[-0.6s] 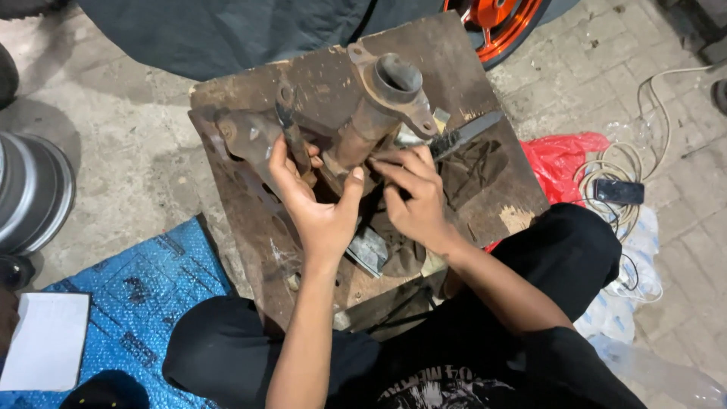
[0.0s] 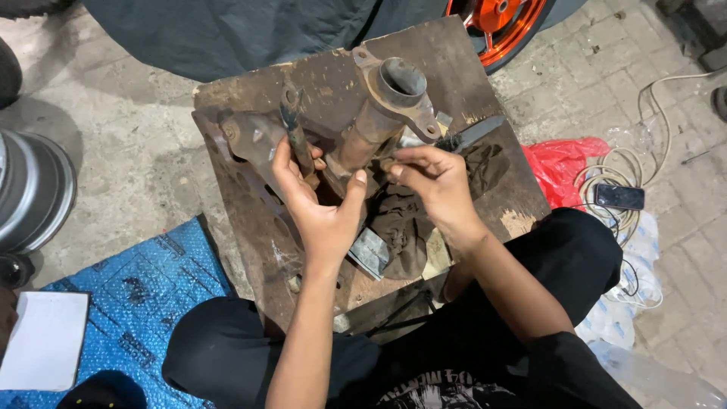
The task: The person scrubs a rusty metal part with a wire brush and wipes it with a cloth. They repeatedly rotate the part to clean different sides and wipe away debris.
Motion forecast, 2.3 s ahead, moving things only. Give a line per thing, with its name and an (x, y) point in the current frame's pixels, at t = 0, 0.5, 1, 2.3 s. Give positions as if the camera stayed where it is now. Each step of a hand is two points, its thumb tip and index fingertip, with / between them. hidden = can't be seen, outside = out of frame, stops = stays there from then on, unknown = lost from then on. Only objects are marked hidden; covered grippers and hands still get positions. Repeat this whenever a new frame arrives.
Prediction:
right hand: (393, 171)/(394, 158) (379, 172)/(371, 171) (382, 161)/(377, 156) (381, 166)/(380, 156)

